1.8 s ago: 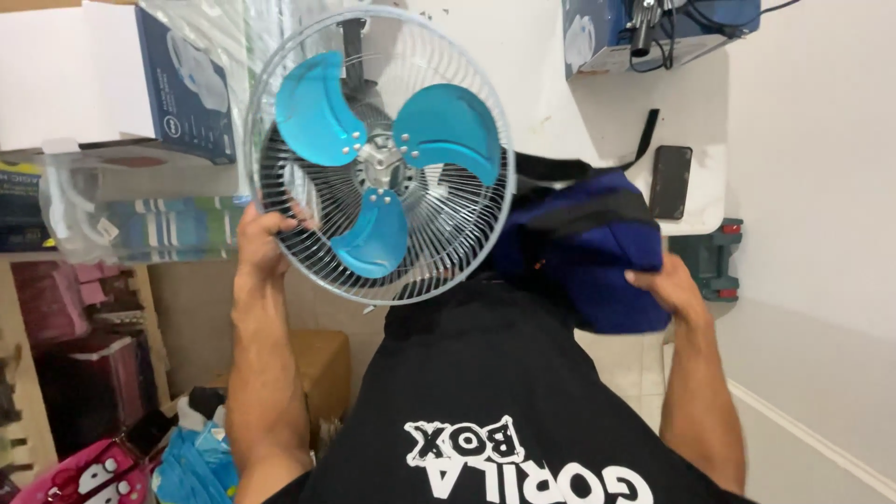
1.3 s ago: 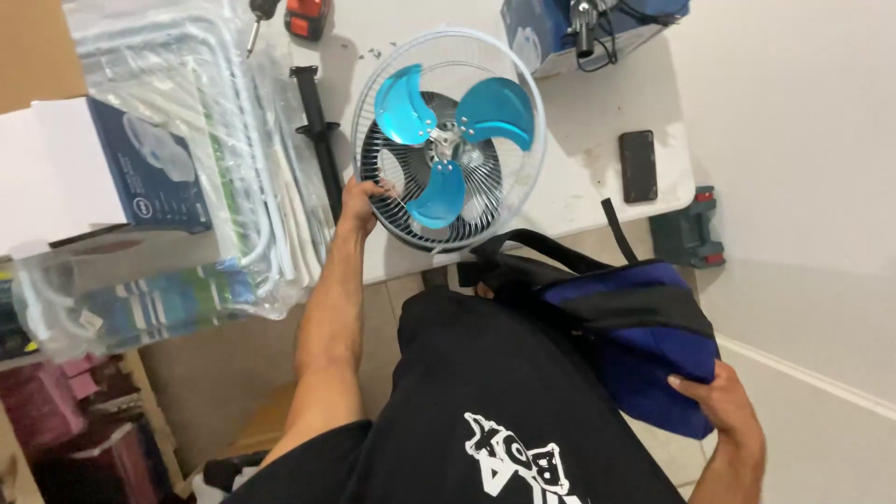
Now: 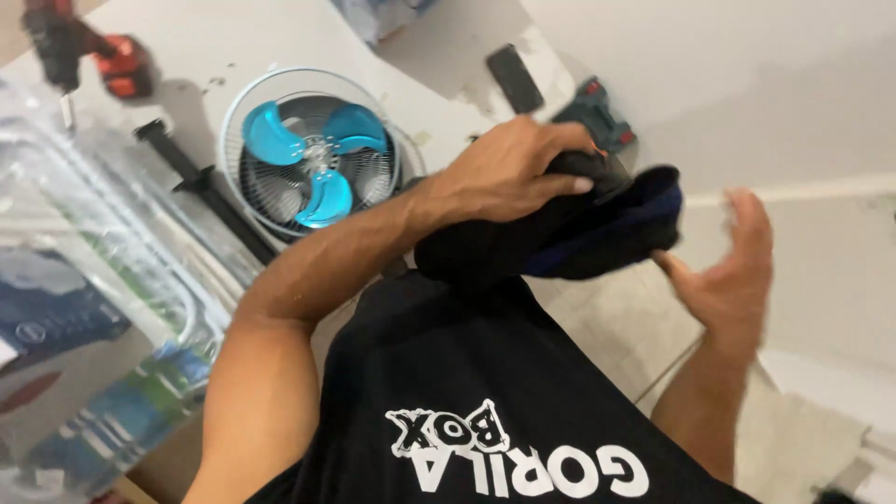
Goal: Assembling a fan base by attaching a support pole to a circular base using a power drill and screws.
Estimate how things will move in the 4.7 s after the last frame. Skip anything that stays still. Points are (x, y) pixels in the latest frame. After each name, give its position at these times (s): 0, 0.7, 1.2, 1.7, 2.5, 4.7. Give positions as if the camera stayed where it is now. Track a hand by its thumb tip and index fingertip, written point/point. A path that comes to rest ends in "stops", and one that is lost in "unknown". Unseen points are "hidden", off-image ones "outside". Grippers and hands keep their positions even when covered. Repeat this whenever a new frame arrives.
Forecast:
blue and black backpack: (560, 224) (526, 234) (596, 268) (611, 213) (595, 155) (595, 155)
right hand: (651, 253)/(719, 205) (704, 466)/(713, 478) (712, 376)/(789, 348) (652, 224)/(662, 220) (602, 108)/(604, 101) (307, 166)/(309, 142)

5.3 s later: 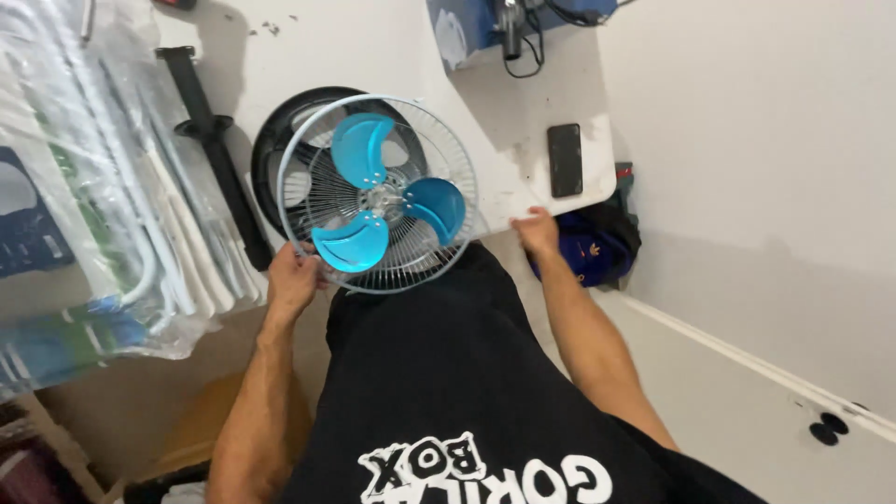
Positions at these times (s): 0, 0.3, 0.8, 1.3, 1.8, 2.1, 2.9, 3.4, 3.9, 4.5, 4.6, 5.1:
fan grille with blue blades: (379, 195) (485, 194) (528, 148) stops
round black fan base: (333, 165) (333, 165) (333, 165) (343, 176) (350, 160) (390, 167) (373, 180) (364, 180) stops
black support pole: (216, 151) (216, 151) (216, 151) (216, 151) (216, 151) (216, 151) (216, 151) (217, 155) (301, 216) (386, 298) (361, 271) (301, 231)
black smartphone: (564, 160) (568, 155) (601, 155) (598, 165) stops
left hand: (317, 259)/(317, 248) (404, 245)/(403, 236) (463, 203)/(459, 193) (398, 244)/(393, 219) (376, 218)/(384, 197) (295, 198)/(290, 176) (323, 238)/(316, 238) (239, 162)/(193, 150) (316, 213)/(307, 206) (409, 290)/(395, 258) (422, 286)/(379, 226) (321, 227)/(308, 198)
right hand: (511, 220)/(530, 211) (552, 190)/(583, 178) (590, 195)/(619, 171) (540, 217)/(542, 199) (454, 247)/(458, 232) (457, 210)/(442, 208) (435, 195)/(449, 177) (451, 249)/(455, 222) (420, 246)/(412, 210) (423, 273)/(408, 254) (416, 261)/(415, 251) (357, 232)/(335, 200)

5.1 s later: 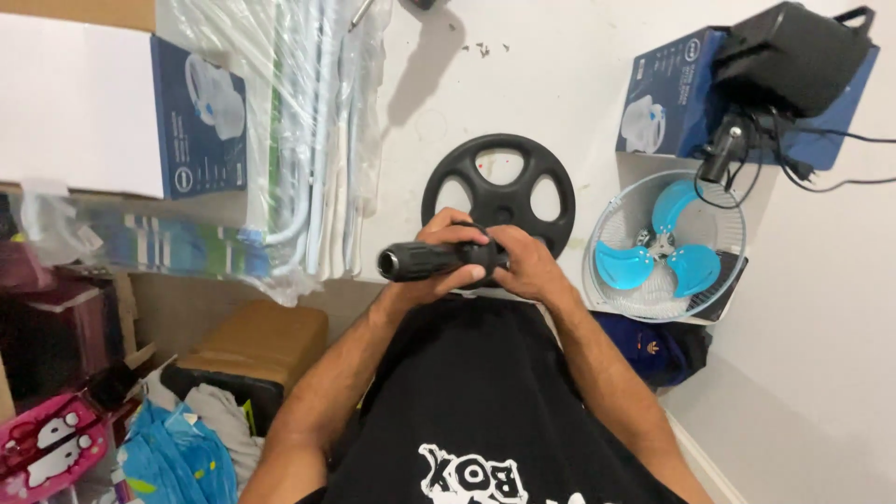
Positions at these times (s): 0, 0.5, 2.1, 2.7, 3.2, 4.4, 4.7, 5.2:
black support pole: (455, 259) (372, 227) (358, 211) (386, 223) (403, 232) (408, 205) stops
orange and black power drill: outside outside hidden (567, 103) (554, 97) (576, 193) (573, 185) (569, 172)
small metal screw: hidden hidden hidden (479, 47) (479, 47) (497, 114) (501, 107) (493, 106)
left hand: (486, 274)/(485, 243) (386, 233)/(394, 215) (372, 222)/(382, 210) (402, 228)/(409, 214) (408, 221)/(411, 214) (486, 109)/(495, 99) (475, 96)/(484, 91) (477, 87)/(489, 84)
right hand: (489, 271)/(484, 235) (512, 68)/(514, 51) unknown

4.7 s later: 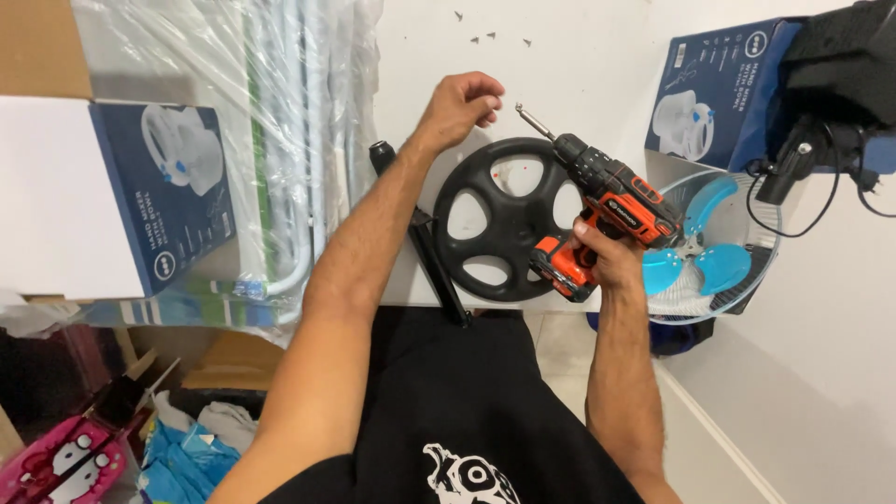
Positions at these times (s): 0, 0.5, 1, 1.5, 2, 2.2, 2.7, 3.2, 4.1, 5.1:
black support pole: (423, 235) (423, 235) (423, 235) (423, 235) (423, 235) (419, 230) (501, 292) (555, 282) (571, 298) (571, 294)
orange and black power drill: (613, 210) (610, 199) (607, 224) (609, 262) (632, 279) (646, 295) (682, 362) (656, 340) (635, 287) (624, 284)
small metal screw: (519, 108) (508, 102) (506, 124) (503, 176) (533, 187) (545, 193) (583, 253) (571, 243) hidden hidden
left hand: (490, 100)/(501, 93) (495, 93)/(508, 86) (501, 126)/(508, 115) (504, 174)/(508, 170) (415, 249)/(408, 252) (447, 241)/(422, 235) (509, 274)/(509, 256) (555, 265)/(552, 258) (562, 278)/(561, 285) (560, 277)/(562, 281)
right hand: (577, 223)/(583, 210) (574, 220)/(581, 204) (568, 241)/(576, 231) (564, 282)/(574, 278) (591, 300)/(593, 297) (607, 313)/(608, 309) (649, 373)/(653, 367) (629, 352)/(638, 349) (633, 321)/(633, 296) (623, 318)/(622, 289)

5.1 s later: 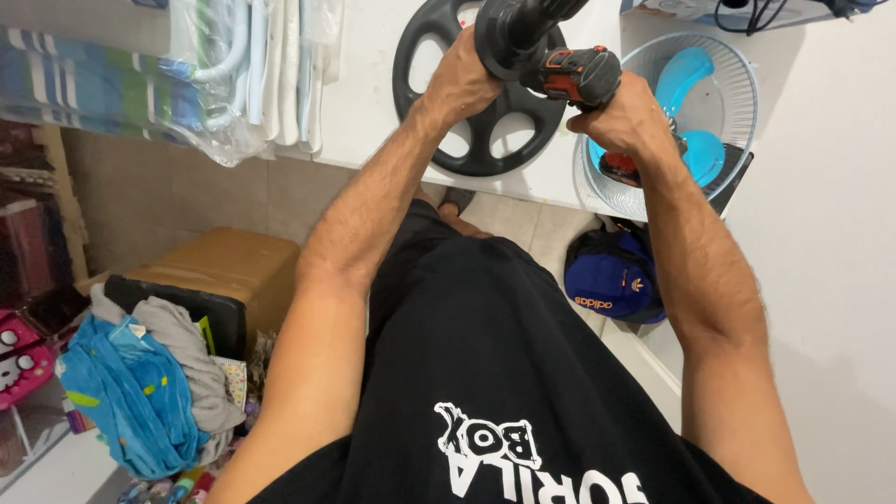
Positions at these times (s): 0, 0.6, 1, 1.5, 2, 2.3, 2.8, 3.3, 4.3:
black support pole: (512, 39) (510, 41) (510, 41) (507, 40) (510, 40) (511, 43) (518, 55) stops
left hand: (508, 58)/(509, 62) (504, 61)/(508, 61) (502, 62)/(508, 61) (498, 65)/(506, 62) (502, 66)/(509, 53) (499, 76)/(501, 69) (508, 85)/(517, 71) (512, 84)/(519, 72) (521, 85)/(519, 69)
right hand: (576, 126)/(579, 97) (576, 124)/(588, 105) (576, 123)/(587, 102) (575, 118)/(586, 96) (579, 122)/(590, 104) (579, 122)/(589, 103) (580, 123)/(594, 104) (581, 119)/(590, 96) (600, 101)/(600, 92)

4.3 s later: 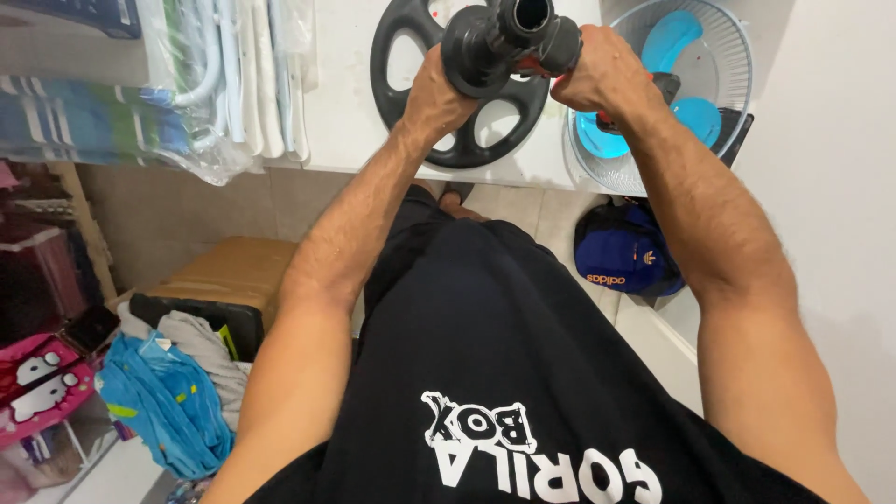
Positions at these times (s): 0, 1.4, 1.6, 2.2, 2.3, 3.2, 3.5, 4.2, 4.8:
black support pole: (484, 49) (502, 72) (504, 76) (510, 96) (512, 100) (495, 56) (491, 53) (497, 58) (502, 58)
orange and black power drill: (554, 53) outside outside outside outside (634, 90) (635, 92) (640, 104) (623, 98)
small metal screw: hidden outside outside outside outside (500, 8) (500, 11) stops
left hand: (493, 77)/(489, 61) (486, 84)/(489, 36) (494, 91)/(505, 42) (492, 105)/(514, 68) (494, 108)/(515, 72) (509, 85)/outside (515, 86)/outside (520, 81)/outside (517, 71)/outside
right hand: (579, 84)/(578, 73) outside outside outside outside (588, 122)/(599, 118) (586, 131)/(598, 128) (584, 137)/(608, 139) (582, 121)/(586, 131)

